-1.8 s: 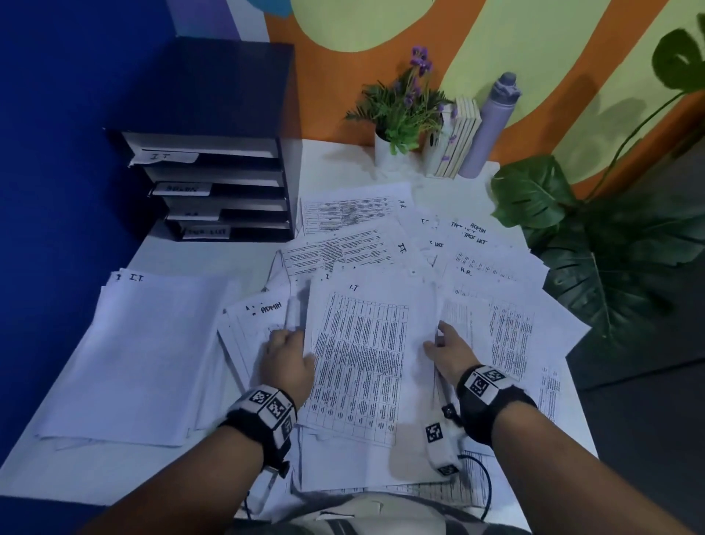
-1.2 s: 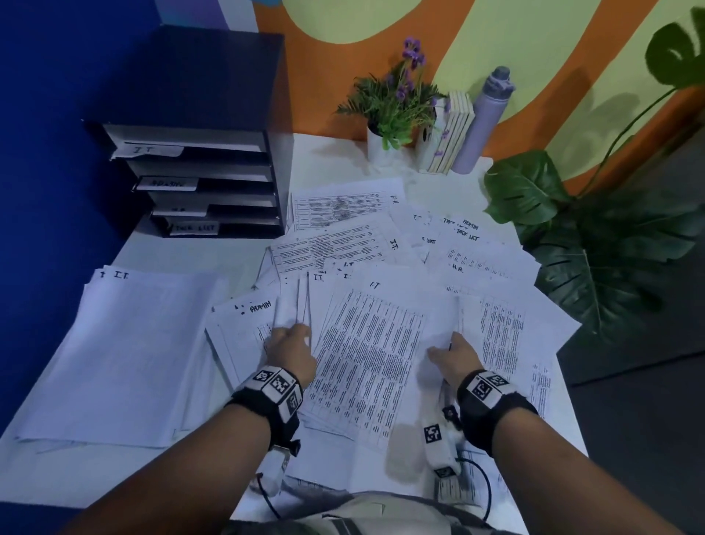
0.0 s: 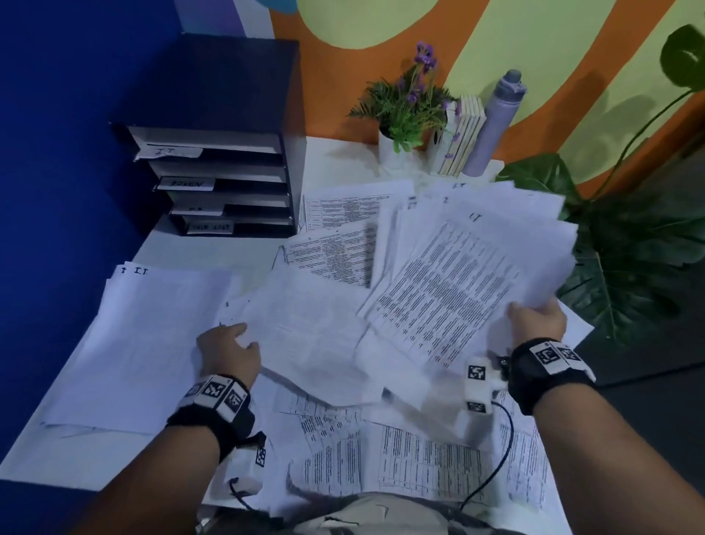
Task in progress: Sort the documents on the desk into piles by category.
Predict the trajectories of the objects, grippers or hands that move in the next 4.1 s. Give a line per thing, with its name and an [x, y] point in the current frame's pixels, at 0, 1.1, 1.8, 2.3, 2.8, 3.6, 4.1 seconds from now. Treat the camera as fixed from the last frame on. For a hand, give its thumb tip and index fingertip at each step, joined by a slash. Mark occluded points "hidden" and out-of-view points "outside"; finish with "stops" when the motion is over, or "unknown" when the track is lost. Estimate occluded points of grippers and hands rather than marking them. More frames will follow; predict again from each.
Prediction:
stack of IT sheets with printed table: [457, 287] [371, 349] [457, 247] [339, 356] [320, 355] [379, 263] [355, 304]
faintly printed IT sheet: [308, 331] [260, 322] [251, 288] hidden hidden hidden hidden
left hand: [250, 343]/[243, 330] [267, 346]/[254, 344] [169, 311]/[168, 306] [237, 326]/[244, 327] [253, 363]/[248, 355] [328, 290]/[304, 276] [334, 308]/[294, 300]
right hand: [513, 306]/[519, 292] [430, 346]/[427, 340] [506, 259]/[509, 247] [382, 311]/[382, 299] [361, 310]/[366, 296] [438, 292]/[458, 250] [411, 262]/[401, 198]

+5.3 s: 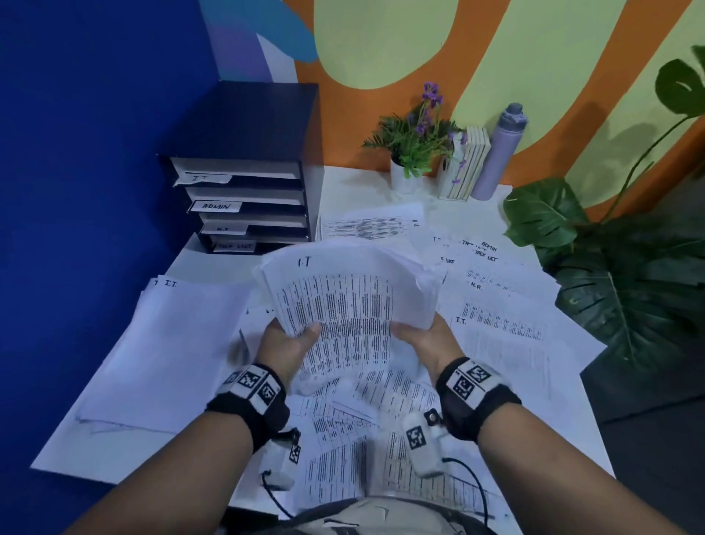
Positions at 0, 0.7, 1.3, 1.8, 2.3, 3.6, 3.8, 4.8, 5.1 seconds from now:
stack of IT sheets with printed table: [347, 309] [220, 302] [140, 352] [157, 356] stops
stack of IT sheets with faint text: hidden hidden [496, 369] [499, 358] [438, 376] [430, 400] [427, 388] [402, 367] [398, 367]
IT sheet with printed table: [361, 277] [361, 277] [361, 277] [361, 277] [359, 279] [338, 368] [339, 372] [323, 360] [343, 366]
left hand: [324, 315]/[303, 318] [181, 355]/[170, 339] [219, 346]/[197, 320] [339, 351]/[313, 325] [307, 356]/[297, 337] [312, 361]/[288, 327] [314, 381]/[288, 351] [280, 351]/[276, 348] [241, 288]/[248, 271]
right hand: [386, 327]/[396, 308] [311, 305]/[315, 296] [442, 359]/[437, 352] [473, 361]/[475, 345] [461, 333]/[461, 321] [458, 358]/[482, 324] [461, 355]/[479, 343] [438, 346]/[440, 351] [451, 345]/[458, 348]

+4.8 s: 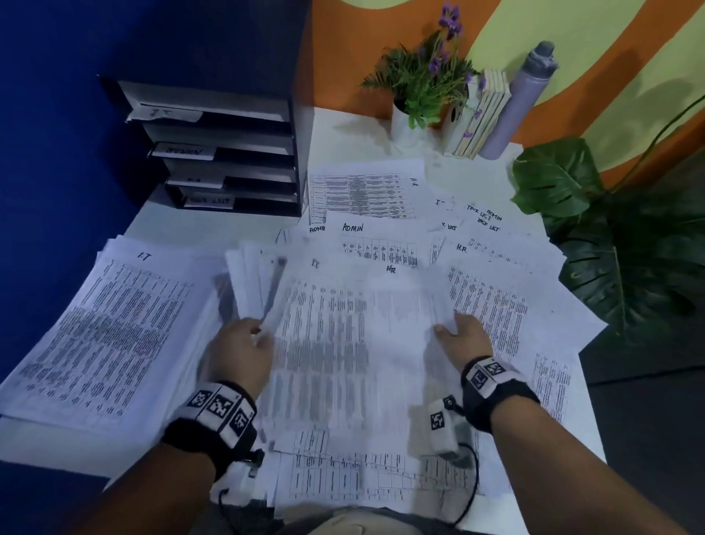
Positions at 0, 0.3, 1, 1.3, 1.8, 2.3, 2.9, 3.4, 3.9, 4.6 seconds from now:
stack of IT sheets with faint text: [402, 347] [397, 345] [479, 342] [488, 314] [432, 286] [384, 363] [407, 384] [461, 271] [436, 204] [344, 391]
IT sheet with printed table: [319, 347] [337, 352] [375, 363] [384, 359] [312, 347] hidden hidden hidden hidden hidden
ADMIN sheet with printed table: [374, 243] [374, 243] [374, 243] [374, 243] [374, 243] [374, 243] [374, 250] [298, 299] [307, 302] [339, 268]
left hand: [267, 329]/[261, 325] [218, 264]/[227, 242] [328, 340]/[317, 329] [341, 337]/[323, 328] [291, 339]/[282, 326] [324, 335]/[316, 295] [335, 332]/[310, 313] [278, 380]/[272, 334] [246, 311]/[255, 303] [256, 403]/[259, 381]
right hand: [440, 324]/[441, 328] [453, 322]/[460, 325] [512, 337]/[518, 335] [527, 320]/[524, 316] [499, 254]/[501, 258] [427, 334]/[451, 325] [476, 369]/[490, 366] [515, 255]/[526, 243] [493, 183]/[501, 156] [395, 354]/[416, 337]

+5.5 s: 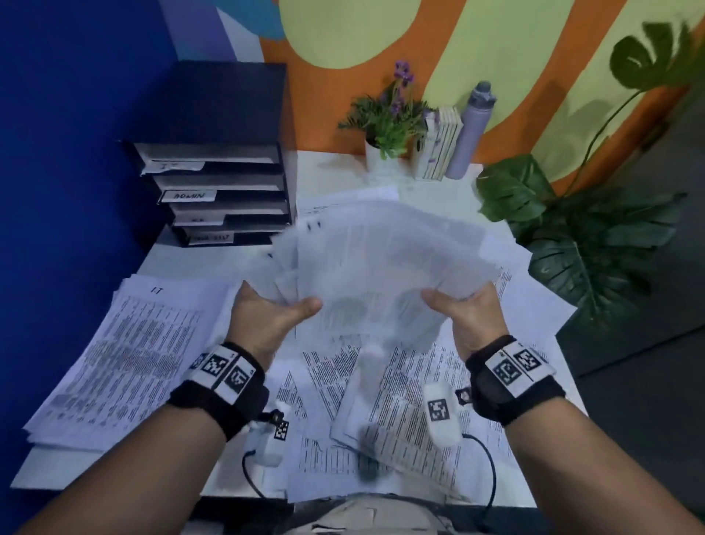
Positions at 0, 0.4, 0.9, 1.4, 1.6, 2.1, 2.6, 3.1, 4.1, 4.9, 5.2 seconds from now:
stack of IT sheets with faint text: [374, 276] [367, 291] [354, 282] [306, 239] [231, 278] [152, 351] [142, 356] stops
stack of HR sheets: [413, 408] [413, 408] [413, 408] [413, 408] [413, 408] [413, 408] [413, 408] [440, 352] [356, 312] [343, 341] [349, 334]
left hand: [319, 303]/[295, 274] [318, 314]/[307, 284] [314, 273]/[306, 263] [253, 314]/[252, 316] [171, 335]/[156, 344] [121, 398]/[39, 394] [330, 330]/[327, 335] [375, 359]/[378, 349] [290, 330]/[279, 286] [273, 350]/[241, 319] [283, 356]/[264, 337]
right hand: [420, 296]/[433, 267] [422, 313]/[418, 286] [392, 284]/[410, 272] [336, 256]/[348, 255] [324, 271]/[328, 255] [387, 311]/[382, 305] [513, 351]/[522, 340] [514, 338]/[521, 342] [549, 257]/[545, 255] [434, 327]/[439, 317] [418, 332]/[418, 338]

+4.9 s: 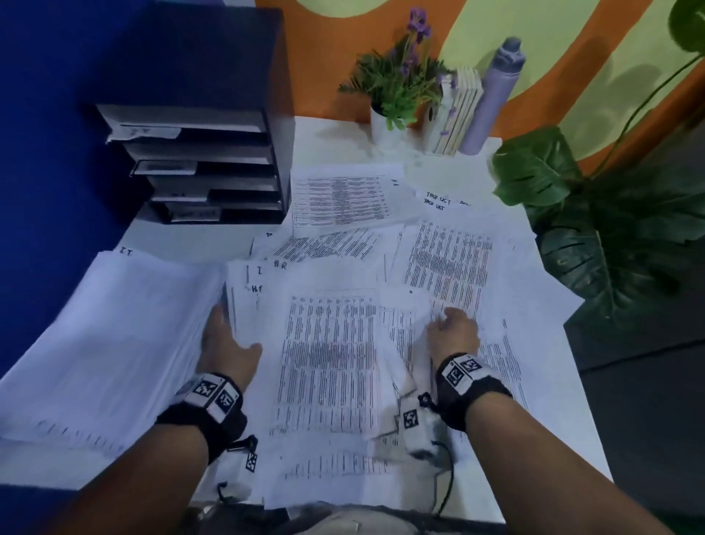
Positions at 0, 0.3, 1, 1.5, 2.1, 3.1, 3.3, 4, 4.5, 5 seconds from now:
stack of HR sheets: [327, 353] [333, 350] [333, 341] [316, 347] [321, 391] [314, 379] [322, 381] [344, 355] [329, 294] [314, 314]
left hand: [258, 344]/[223, 309] [268, 350]/[250, 329] [274, 340]/[264, 332] [249, 334]/[242, 321] [271, 341]/[247, 330] [240, 358]/[247, 345] [257, 359]/[256, 343] [272, 355]/[258, 338] [262, 316]/[256, 286] [274, 311]/[224, 282]
right hand: [434, 324]/[441, 313] [416, 330]/[416, 336] [468, 294]/[500, 279] [514, 236]/[519, 249] [384, 331]/[381, 329] [532, 272]/[535, 271] [550, 251]/[558, 250] [401, 325]/[410, 329] [387, 303]/[401, 272] [360, 338]/[375, 288]

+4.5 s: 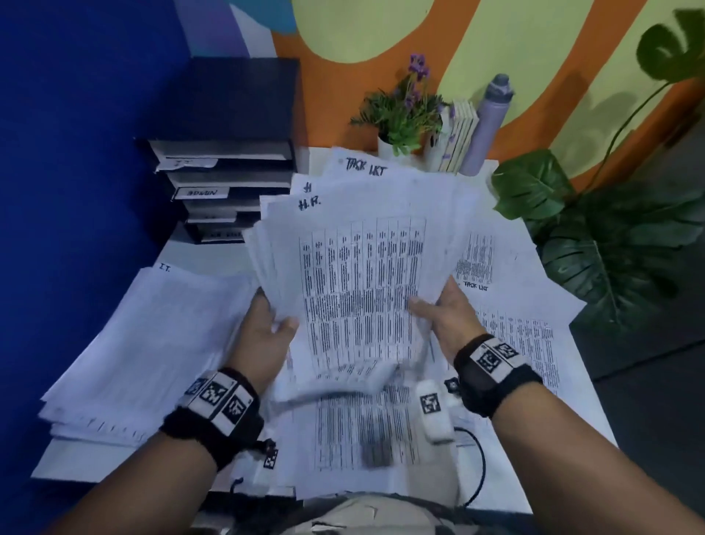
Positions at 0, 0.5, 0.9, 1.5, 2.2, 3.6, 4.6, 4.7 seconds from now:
stack of HR sheets: [358, 287] [348, 301] [349, 300] [335, 296] [152, 323] [152, 352] stops
bunch of task list sheets: [523, 336] [523, 336] [523, 336] [523, 336] [523, 336] [511, 319] [471, 246] [426, 305]
task list sheet with printed table: [369, 436] [369, 436] [369, 436] [369, 436] [369, 436] [404, 370] [374, 366] [344, 376]
left hand: [295, 314]/[292, 285] [310, 303]/[260, 286] [312, 308]/[298, 292] [282, 284]/[264, 265] [110, 366]/[80, 385] [337, 380]/[300, 354] [293, 347]/[282, 327] [288, 335]/[276, 329]
right hand: [405, 301]/[416, 274] [384, 328]/[395, 287] [406, 236]/[402, 158] [376, 240]/[371, 238] [396, 284]/[390, 275] [550, 328]/[561, 330] [503, 258]/[506, 241] [459, 303]/[461, 283]

